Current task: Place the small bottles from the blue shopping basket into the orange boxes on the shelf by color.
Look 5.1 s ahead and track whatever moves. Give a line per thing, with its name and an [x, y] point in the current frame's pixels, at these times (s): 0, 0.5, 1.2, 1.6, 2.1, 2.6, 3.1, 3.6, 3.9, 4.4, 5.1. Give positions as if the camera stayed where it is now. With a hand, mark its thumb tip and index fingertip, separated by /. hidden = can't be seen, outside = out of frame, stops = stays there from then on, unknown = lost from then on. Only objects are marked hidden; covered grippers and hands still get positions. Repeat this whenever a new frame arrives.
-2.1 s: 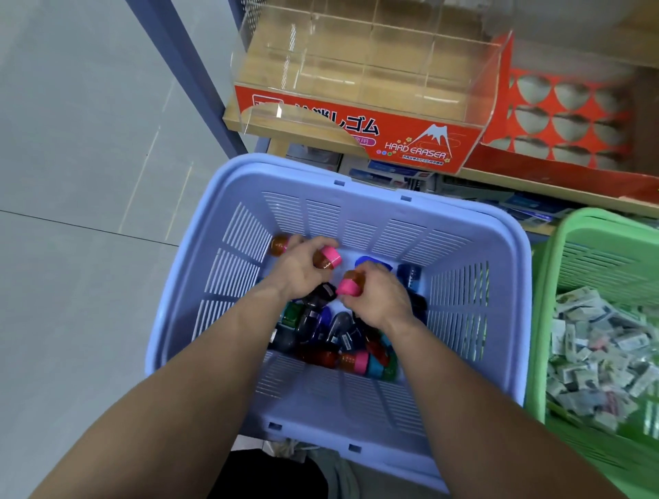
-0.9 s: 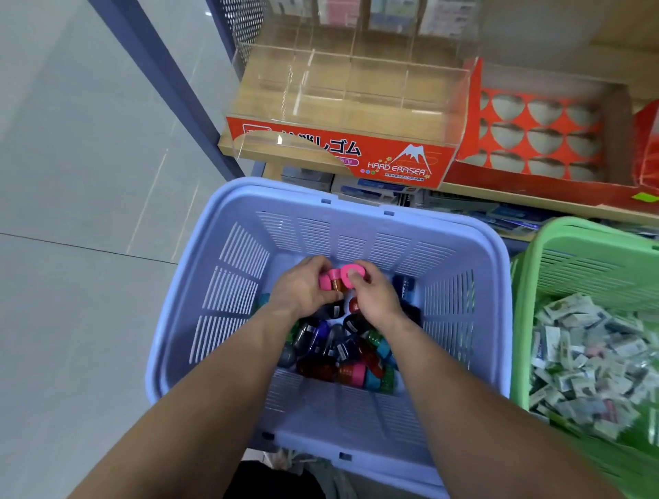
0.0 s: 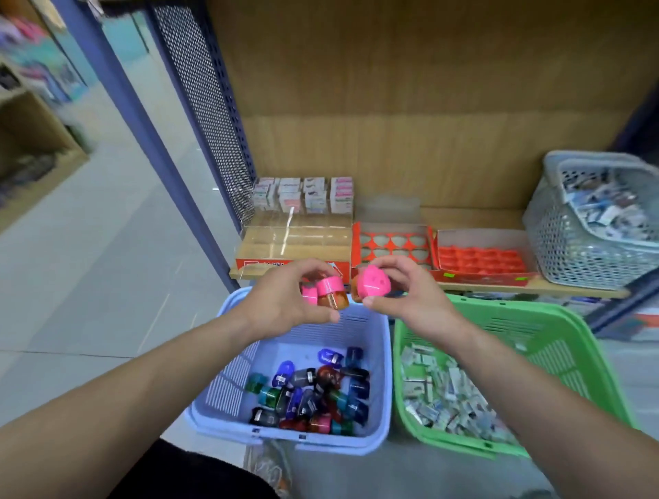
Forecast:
orange bottle with pink cap: [371, 284] [407, 261] [368, 232] stops
orange bottle with pink cap: [332, 292] [355, 268] [335, 253] [333, 253] [361, 243] [389, 233] [382, 235] stops
orange bottle with pink cap: [309, 295] [337, 268] [321, 258] [320, 259] [346, 250] [339, 254] [343, 256] [366, 246] [376, 240] [384, 246] [402, 238]
left hand: [341, 320]/[336, 279] [362, 289]/[361, 251] [341, 265]/[339, 240] [340, 267]/[337, 241] [368, 262]/[362, 226] [345, 263]/[347, 243] [357, 265]/[347, 240] [382, 262]/[373, 228] [382, 254]/[374, 226] [376, 254]/[376, 232] [371, 271]/[368, 248]
right hand: [363, 308]/[369, 274] [399, 263]/[398, 251] [363, 243]/[363, 225] [363, 240]/[360, 226] [357, 244]/[355, 235] [395, 247]/[388, 226] [382, 241]/[379, 227] [371, 234]/[369, 239] [384, 239]/[388, 228] [388, 252]/[387, 231] [402, 239]/[401, 231]

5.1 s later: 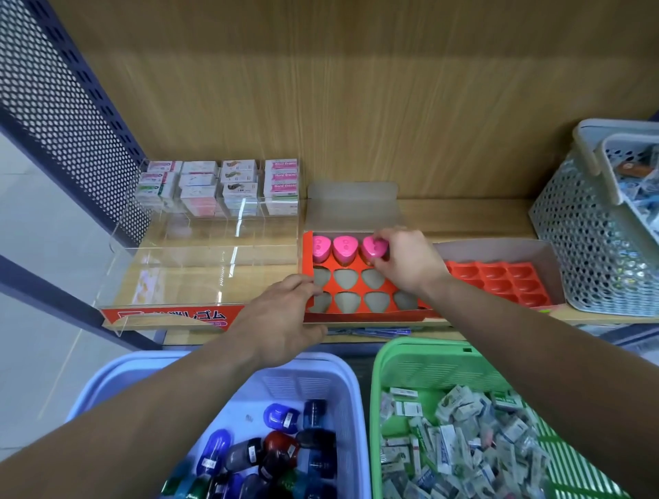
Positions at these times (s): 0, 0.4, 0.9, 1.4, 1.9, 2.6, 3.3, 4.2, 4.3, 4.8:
blue capsule-shaped bottle: [281, 418] [281, 418] [281, 418] [269, 429] [255, 445] [265, 397] [601, 353] [443, 262] stops
black capsule-shaped bottle: [244, 455] [244, 455] [244, 455] [244, 455] [237, 463] [202, 434] [477, 358] [399, 287] [396, 286] [418, 294]
blue capsule-shaped bottle: [214, 453] [214, 453] [214, 453] [212, 435] [196, 451] [150, 495] [459, 449] [390, 337] [386, 334] [408, 341]
left hand: [330, 323]/[324, 279] [306, 324]/[307, 286] [178, 477]/[184, 437] [221, 487]/[232, 425] [232, 484]/[232, 455] [198, 453]/[198, 444] [489, 394]/[492, 367] [405, 300]/[401, 288] [397, 300]/[396, 287] [429, 312]/[420, 290]
right hand: [375, 257]/[374, 244] [361, 257]/[367, 238] [246, 478]/[260, 431] [250, 465]/[267, 419] [253, 467]/[250, 450] [256, 417]/[255, 388] [612, 404]/[619, 353] [450, 265]/[441, 250] [454, 263]/[442, 249] [428, 269]/[426, 290]

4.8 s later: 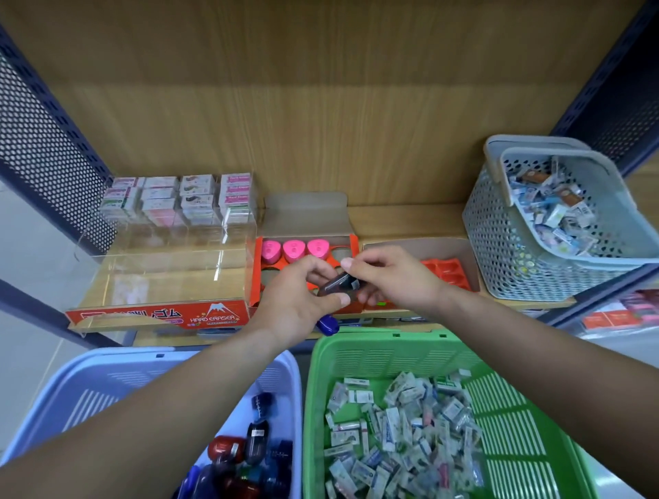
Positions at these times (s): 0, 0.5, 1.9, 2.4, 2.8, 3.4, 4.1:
black capsule-shaped bottle: [339, 285] [415, 251] hidden [407, 259] stops
blue capsule-shaped bottle: [327, 324] [339, 319] [386, 269] [378, 275] stops
green bottle with light blue cap: hidden hidden hidden hidden hidden [253, 482] [258, 498]
red capsule-shaped bottle: [227, 449] [227, 449] [227, 449] [227, 449] [227, 449] [246, 463] [253, 470]
left hand: [347, 299]/[337, 280] [353, 300]/[338, 292] [335, 311]/[334, 303] [291, 334]/[292, 326] [202, 462]/[201, 430] outside/[247, 451] outside/[252, 485]
right hand: [342, 263]/[342, 280] [421, 256]/[414, 238] [391, 276]/[387, 259] [350, 300]/[350, 282] [293, 425]/[329, 382] [275, 459]/[314, 411] [280, 460]/[317, 408]

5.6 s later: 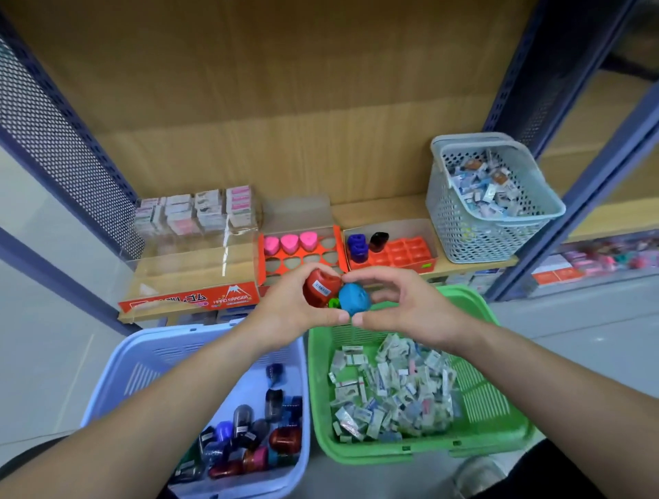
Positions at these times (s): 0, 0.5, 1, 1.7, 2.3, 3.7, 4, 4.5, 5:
green bottle with light blue cap: [350, 299] [390, 277] [324, 247] [274, 261] stops
red capsule-shaped bottle: [320, 287] [330, 278] [281, 277] [225, 287] [306, 266] [395, 238] stops
blue bottle with navy cap: [292, 406] [292, 406] [292, 406] [292, 406] [292, 406] [292, 406] [292, 406] [293, 405] [278, 401]
left hand: [350, 320]/[338, 282] [334, 286]/[340, 269] [285, 284]/[282, 271] [224, 293]/[224, 279] [313, 275]/[304, 252] [293, 306]/[288, 295] [239, 384]/[234, 370] [294, 422]/[291, 392] [280, 414]/[272, 394]
right hand: [354, 319]/[344, 283] [392, 290]/[390, 270] [328, 259]/[321, 238] [276, 274]/[270, 252] [307, 249]/[304, 256] [366, 275]/[364, 262] [301, 356]/[328, 328] [299, 377]/[324, 340] [296, 377]/[322, 339]

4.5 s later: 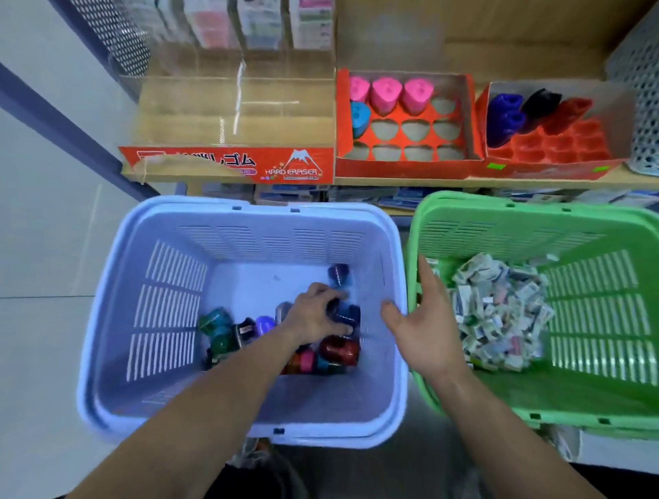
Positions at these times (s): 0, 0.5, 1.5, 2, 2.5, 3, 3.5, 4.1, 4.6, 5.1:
blue bottle with navy cap: [339, 275] [339, 275] [305, 301] [286, 312] [277, 245] [437, 246] outside [586, 127] [461, 182] [404, 120]
smoky black capsule-shaped bottle: [284, 312] [284, 312] [284, 312] [279, 330] [237, 264] [346, 254] [542, 165] [503, 133] [381, 142] [357, 138]
blue bottle with navy cap: [347, 314] [333, 309] [245, 320] [248, 317] [213, 280] [277, 269] [468, 186] [444, 139] [330, 152] [307, 149]
black bottle with white label: [333, 307] hidden hidden hidden hidden hidden [512, 190] [476, 143] [359, 154] [336, 150]
left hand: [351, 334]/[346, 299] [337, 325]/[327, 300] [252, 337]/[244, 310] [256, 331]/[244, 309] [234, 293]/[205, 279] [339, 299]/[329, 265] [544, 210]/[526, 186] [488, 155]/[482, 129] [368, 167]/[371, 152] [348, 156]/[338, 147]
right hand: [385, 299]/[423, 253] [384, 300]/[422, 253] [290, 302]/[299, 286] [277, 331]/[280, 313] [245, 252]/[256, 249] [376, 251]/[394, 237] outside [597, 158]/[623, 88] [479, 193]/[462, 164] [416, 118]/[413, 103]

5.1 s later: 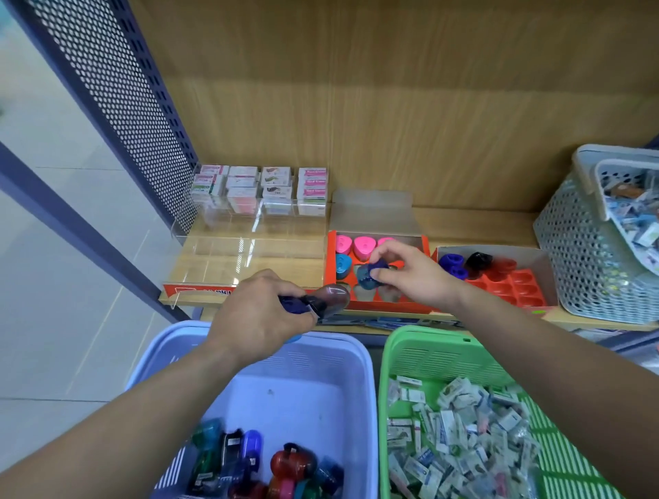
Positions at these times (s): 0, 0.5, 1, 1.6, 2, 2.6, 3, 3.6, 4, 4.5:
blue bottle with navy cap: [372, 275] [345, 283] [343, 284] hidden hidden hidden hidden hidden hidden hidden
smoky black capsule-shaped bottle: [329, 298] [303, 299] [299, 302] [383, 310] [445, 306] [482, 299] [499, 278] [480, 276] hidden hidden
blue bottle with navy cap: [295, 306] [268, 306] [264, 309] [342, 302] [397, 299] [440, 305] [428, 304] [410, 297] [423, 285] [432, 290]
black bottle with white label: [315, 306] [289, 305] [285, 309] hidden hidden hidden hidden hidden [400, 278] [394, 282]
left hand: [321, 314]/[316, 305] [294, 312]/[291, 311] [285, 317]/[282, 312] [371, 314]/[362, 297] [431, 308]/[425, 298] [476, 321]/[473, 301] [462, 318]/[440, 300] [442, 319]/[425, 291] [456, 299]/[435, 275] [427, 305]/[427, 272]
right hand: [379, 276]/[375, 266] [341, 295]/[339, 272] [344, 286]/[335, 271] [383, 321]/[382, 303] [452, 311]/[442, 283] [476, 307]/[474, 293] [509, 283]/[501, 259] [492, 282]/[483, 261] [433, 324]/[430, 273] [437, 311]/[429, 271]

